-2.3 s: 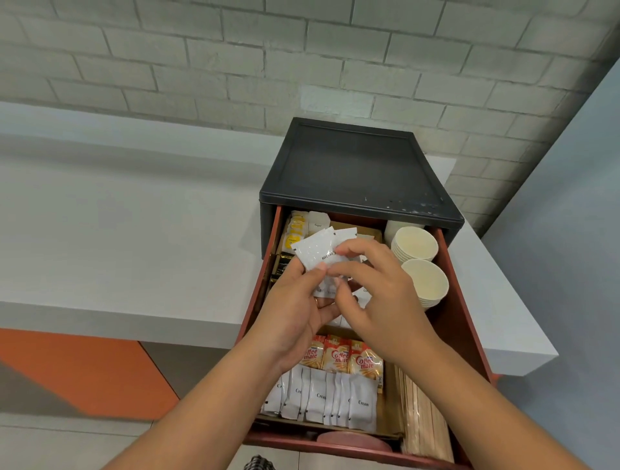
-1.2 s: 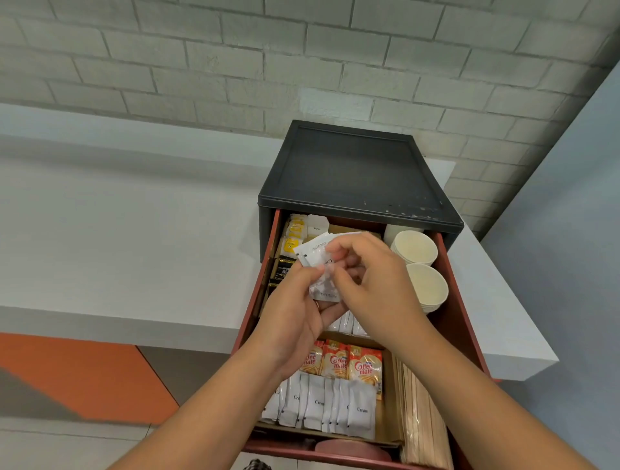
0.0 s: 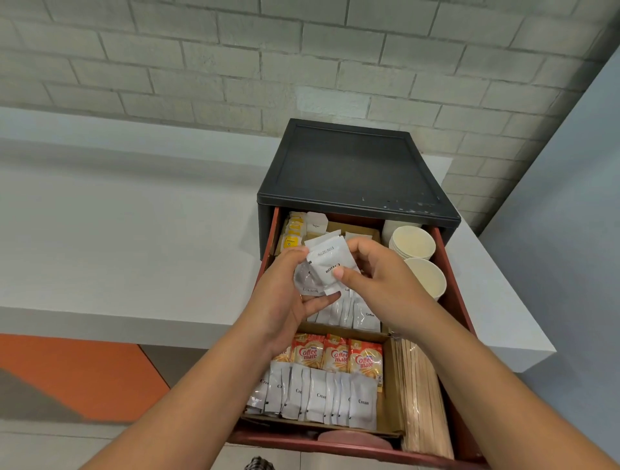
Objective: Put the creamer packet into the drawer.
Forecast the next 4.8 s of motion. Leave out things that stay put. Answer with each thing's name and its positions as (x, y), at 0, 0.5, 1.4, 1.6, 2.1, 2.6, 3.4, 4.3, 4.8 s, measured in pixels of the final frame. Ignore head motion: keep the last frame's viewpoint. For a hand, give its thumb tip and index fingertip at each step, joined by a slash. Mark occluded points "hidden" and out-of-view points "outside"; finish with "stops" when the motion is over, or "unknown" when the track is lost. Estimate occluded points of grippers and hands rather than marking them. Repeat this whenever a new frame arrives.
bunch of white creamer packets: (323, 266) (322, 271) (332, 278) (328, 269) (317, 263) (334, 272) (339, 276) stops
left hand: (307, 248)/(323, 242) (305, 256)/(315, 254) (335, 281)/(334, 271) (331, 276)/(332, 272) (339, 270)/(335, 251) (339, 272)/(343, 270) (335, 263)/(342, 280) (347, 277)/(354, 271) (347, 276)/(351, 271)
right hand: (330, 265)/(325, 248) (332, 274)/(320, 253) (341, 274)/(353, 244) (353, 253)/(347, 254) (344, 269)/(344, 253) (346, 265)/(353, 243) (341, 259)/(349, 237) (343, 255)/(340, 255) (347, 265)/(344, 258)

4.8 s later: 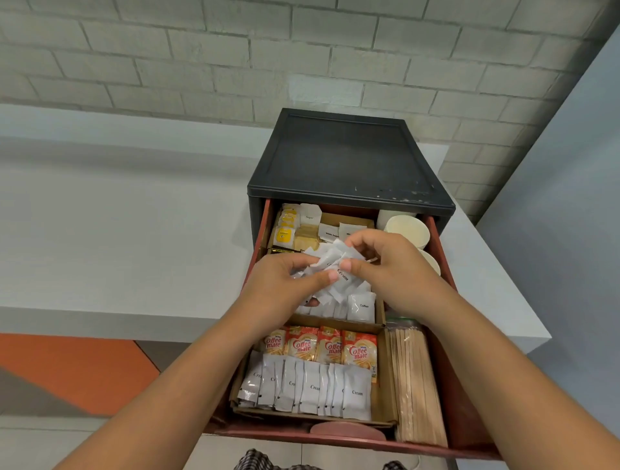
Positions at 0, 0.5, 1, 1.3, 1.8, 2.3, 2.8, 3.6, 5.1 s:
bunch of white creamer packets: (329, 266) (303, 262) (301, 255) stops
white creamer packet: hidden (369, 373) (386, 379) (381, 390) (356, 389) (365, 397) (354, 394) stops
left hand: (338, 267)/(341, 262) (305, 245)/(311, 246) (299, 244)/(307, 239) (297, 244)/(305, 238) (298, 245)/(307, 239) stops
right hand: (338, 256)/(334, 249) (355, 361)/(341, 352) (367, 370)/(351, 360) (366, 369)/(350, 361) (363, 370)/(357, 367) (369, 390)/(345, 355) (356, 395)/(336, 357) (267, 393)/(280, 358) (298, 373)/(291, 362)

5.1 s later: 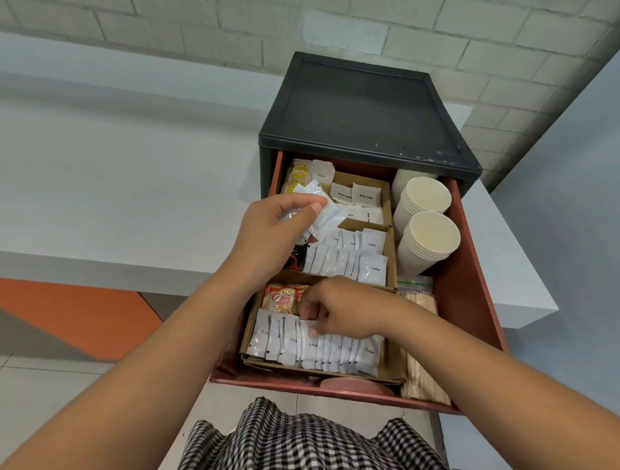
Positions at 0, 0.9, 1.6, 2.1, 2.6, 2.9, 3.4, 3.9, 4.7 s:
right hand: (308, 331)/(301, 319) (296, 321)/(306, 312) (334, 341)/(319, 319) (335, 328)/(322, 327) (346, 310)/(328, 303) (370, 350)/(347, 320) (356, 350)/(334, 327) (372, 323)/(360, 310) (366, 349)/(353, 329)

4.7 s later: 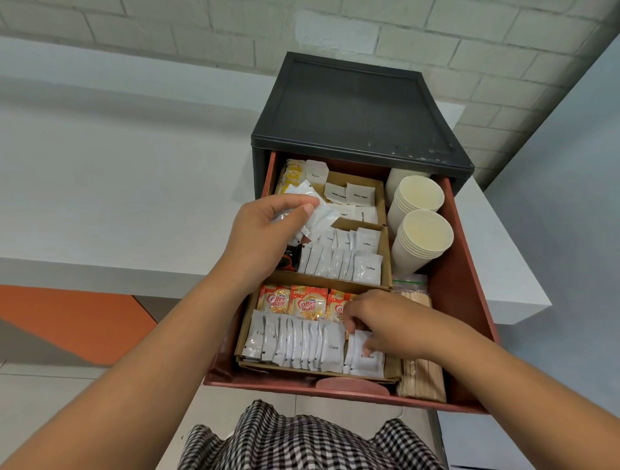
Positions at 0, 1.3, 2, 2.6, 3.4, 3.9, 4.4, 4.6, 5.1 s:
bunch of white creamer packets: (313, 212) (314, 211) (310, 212) (318, 216) (323, 255) (331, 256) (333, 265) stops
white creamer packet: (367, 356) (348, 353) (349, 350) (352, 349) (352, 349) hidden hidden hidden hidden
white creamer packet: hidden hidden hidden (333, 215) (355, 239) (366, 353) (363, 353) (363, 352) (368, 353)
left hand: (309, 205)/(319, 196) (309, 203)/(319, 195) (307, 207)/(314, 182) (330, 215)/(312, 176) (342, 245)/(339, 246) (326, 247)/(335, 208) (330, 256)/(337, 244) stops
right hand: (362, 348)/(348, 328) (346, 350)/(340, 329) (351, 337)/(341, 331) (324, 220)/(326, 215) (359, 230)/(354, 223) (366, 336)/(362, 333) (364, 332)/(357, 328) (361, 337)/(362, 323) (370, 337)/(358, 335)

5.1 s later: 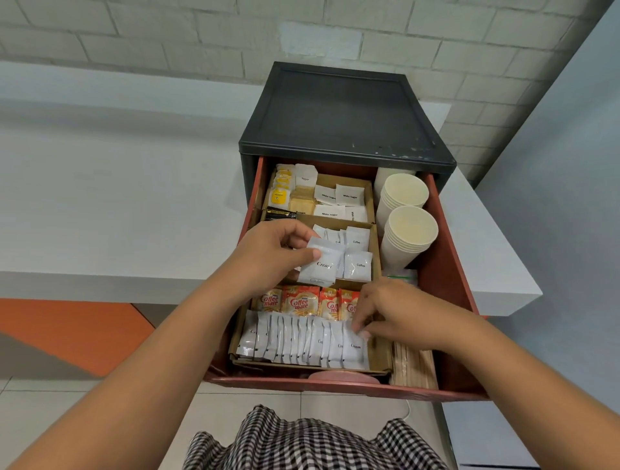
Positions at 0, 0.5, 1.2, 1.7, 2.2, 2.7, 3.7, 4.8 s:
bunch of white creamer packets: (323, 262) (327, 265) (336, 253) (352, 293) (366, 346) (364, 345) (367, 249) (367, 249)
red plastic drawer: (342, 280) (342, 280) (342, 280) (342, 280) (342, 280) (342, 281) (341, 282) (347, 254)
left hand: (318, 252)/(319, 243) (329, 249)/(331, 242) (344, 257)/(327, 279) (344, 303)/(346, 294) (289, 258)/(290, 212) (270, 263)/(263, 214) (259, 267)/(259, 209) (268, 221)/(276, 180)
right hand: (360, 331)/(349, 330) (339, 249)/(337, 237) (338, 247)/(336, 247) (355, 279)/(343, 279) (372, 322)/(357, 329) (366, 323)/(354, 319) (422, 287)/(410, 255) (454, 244)/(448, 216)

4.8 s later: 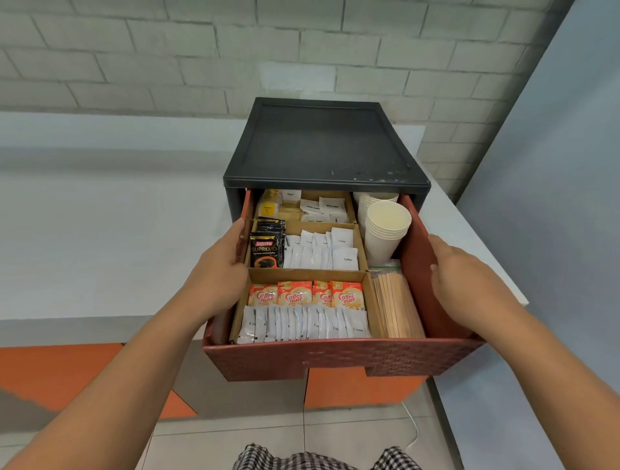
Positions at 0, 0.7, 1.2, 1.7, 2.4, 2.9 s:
red plastic drawer: (332, 278) (330, 242) (331, 239) (333, 233) (329, 215) (322, 206)
left hand: (254, 252)/(259, 212) (254, 226)/(258, 185) (245, 213)/(239, 167) (252, 208)/(240, 166) (278, 191)/(248, 164) (257, 210)/(242, 170)
right hand: (435, 261)/(427, 234) (419, 221)/(419, 197) (418, 219)/(420, 202) (372, 282)/(383, 270) (358, 231)/(368, 216) (351, 205)/(360, 174)

